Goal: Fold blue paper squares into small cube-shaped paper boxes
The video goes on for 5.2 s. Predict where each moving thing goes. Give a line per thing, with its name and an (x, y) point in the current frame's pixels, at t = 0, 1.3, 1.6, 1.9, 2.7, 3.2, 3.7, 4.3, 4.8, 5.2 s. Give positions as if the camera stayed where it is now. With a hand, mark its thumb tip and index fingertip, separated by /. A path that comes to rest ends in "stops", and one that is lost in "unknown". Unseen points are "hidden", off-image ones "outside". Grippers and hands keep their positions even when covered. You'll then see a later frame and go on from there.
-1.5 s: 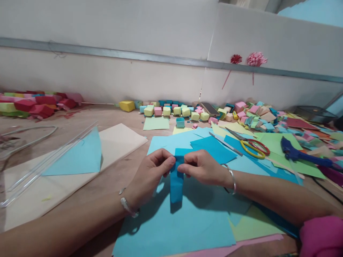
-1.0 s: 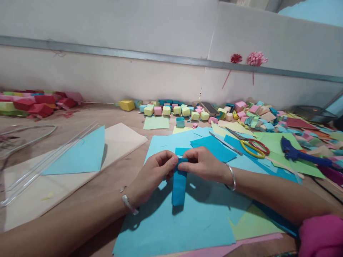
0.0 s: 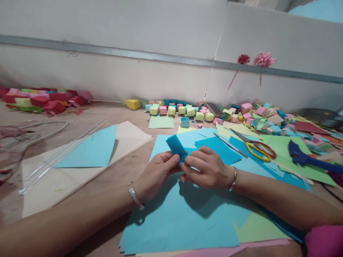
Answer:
folded dark blue paper square: (178, 150) (185, 158) (185, 160) (185, 159) (188, 172) (186, 171) (183, 160) (183, 169) (177, 167) (179, 155)
left hand: (186, 157)/(185, 164) (180, 162)/(187, 162) (180, 163)/(188, 162) (182, 162)/(187, 165) (187, 168)/(182, 178) (187, 168)/(184, 178) (187, 161)/(184, 169) (188, 159)/(176, 172) (179, 148)/(172, 157) (181, 151)/(185, 146)
right hand: (182, 176)/(186, 171) (186, 161)/(187, 160) (187, 161)/(188, 163) (185, 163)/(186, 162) (190, 157)/(191, 162) (186, 162)/(190, 161) (184, 160)/(184, 145) (182, 164)/(193, 168) (183, 178)/(189, 184) (181, 165)/(189, 172)

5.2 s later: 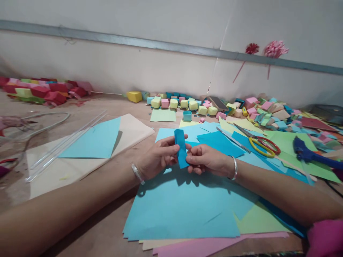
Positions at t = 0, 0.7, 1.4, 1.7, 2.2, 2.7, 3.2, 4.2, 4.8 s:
folded dark blue paper square: (181, 148) (181, 151) (179, 149) (180, 148) (182, 153) (181, 158) (189, 161) (191, 157) (194, 151)
left hand: (183, 144)/(187, 139) (185, 152)/(185, 145) (183, 153)/(181, 144) (184, 149)/(181, 150) (187, 152)/(184, 152) (183, 144)/(184, 140) (190, 157)/(191, 152) (183, 161)/(186, 164) (186, 166)/(190, 168)
right hand: (182, 158)/(191, 165) (188, 153)/(185, 143) (196, 146)/(191, 150) (191, 151)/(187, 148) (190, 147)/(187, 148) (186, 153)/(182, 148) (199, 133)/(202, 135) (196, 140)/(193, 132) (205, 138)/(198, 134)

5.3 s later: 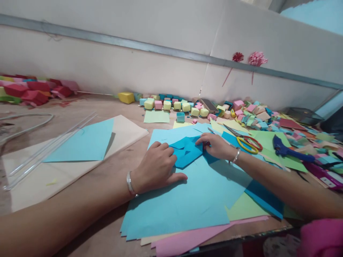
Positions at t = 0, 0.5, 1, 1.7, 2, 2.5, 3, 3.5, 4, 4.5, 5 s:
folded dark blue paper square: (186, 151) (188, 151) (186, 151) (181, 151) (182, 151) (182, 152) (179, 151) (184, 159) (187, 165) (186, 163) (186, 162)
left hand: (188, 180)/(170, 167) (183, 171)/(181, 161) (175, 156)/(178, 157) (173, 156)/(170, 150) (171, 155)/(178, 153) (167, 164)/(167, 170) (151, 175)/(149, 187) (177, 167)/(187, 154) (171, 163)/(181, 169) (188, 174)/(179, 173) (182, 167)/(179, 162)
right hand: (208, 147)/(196, 147) (202, 153)/(197, 152) (195, 157)/(197, 158) (193, 154)/(192, 150) (191, 162)/(185, 161) (194, 157)/(198, 161) (201, 157)/(206, 166) (205, 150)/(195, 148) (202, 151)/(196, 155) (195, 167)/(192, 165) (193, 166)/(192, 156)

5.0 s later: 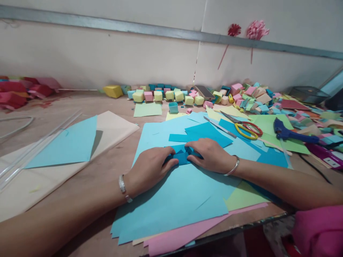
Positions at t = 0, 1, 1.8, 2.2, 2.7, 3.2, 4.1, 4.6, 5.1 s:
folded dark blue paper square: (181, 155) (182, 154) (181, 155) (181, 155) (182, 157) (188, 165) (171, 155) (171, 163) (168, 165)
left hand: (176, 161)/(173, 156) (180, 170)/(181, 170) (159, 177)/(160, 187) (155, 177)/(153, 187) (171, 164)/(176, 163) (171, 163)/(179, 174) (165, 157)/(168, 145) (171, 146)/(173, 145) (167, 146)/(165, 150)
right hand: (188, 158)/(186, 148) (194, 158)/(193, 159) (210, 170)/(212, 179) (210, 170)/(212, 180) (190, 172)/(190, 165) (190, 157)/(189, 144) (178, 145)/(178, 143) (176, 149)/(173, 150) (177, 151)/(176, 152)

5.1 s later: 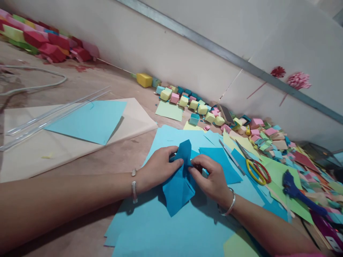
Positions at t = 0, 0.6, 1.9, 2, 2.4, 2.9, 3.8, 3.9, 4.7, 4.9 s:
folded dark blue paper square: (180, 181) (182, 184) (193, 179) (193, 179) (195, 183) (194, 189) (187, 194) (184, 196) (180, 198) (184, 197)
left hand: (184, 161)/(180, 163) (187, 171)/(188, 164) (189, 163)/(191, 163) (189, 165)/(188, 163) (191, 169)/(189, 166) (195, 171)/(192, 167) (182, 172)/(189, 174) (180, 171)/(188, 175) (179, 173)/(187, 176) (181, 174)/(189, 178)
right hand: (192, 169)/(191, 171) (191, 170)/(192, 166) (195, 164)/(195, 165) (194, 166)/(194, 167) (196, 168)/(194, 169) (196, 172)/(195, 170) (195, 176)/(192, 177) (197, 175)/(188, 178) (190, 178)/(191, 178) (192, 175)/(191, 177)

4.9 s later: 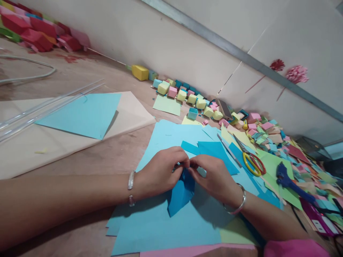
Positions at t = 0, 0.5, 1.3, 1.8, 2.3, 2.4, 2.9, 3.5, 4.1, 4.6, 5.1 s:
folded dark blue paper square: (182, 189) (182, 192) (180, 198) (184, 190) (186, 198) (183, 197) (179, 166) (191, 152) (191, 146) (190, 149) (192, 152)
left hand: (179, 167)/(187, 170) (181, 172)/(182, 171) (173, 175)/(172, 180) (192, 152)/(199, 164) (193, 158)/(203, 178) (192, 158)/(203, 179) (185, 143)/(200, 172) (195, 180)/(192, 166) (193, 160)/(192, 154) (189, 161)/(192, 149) (192, 166)/(193, 150)
right hand: (190, 168)/(190, 170) (192, 170)/(192, 177) (190, 174)/(193, 189) (196, 165)/(198, 174) (194, 169)/(195, 177) (191, 169)/(194, 177) (198, 161)/(193, 158) (199, 159)/(196, 153) (196, 155)/(198, 153) (194, 156)/(190, 155) (194, 154)/(191, 150)

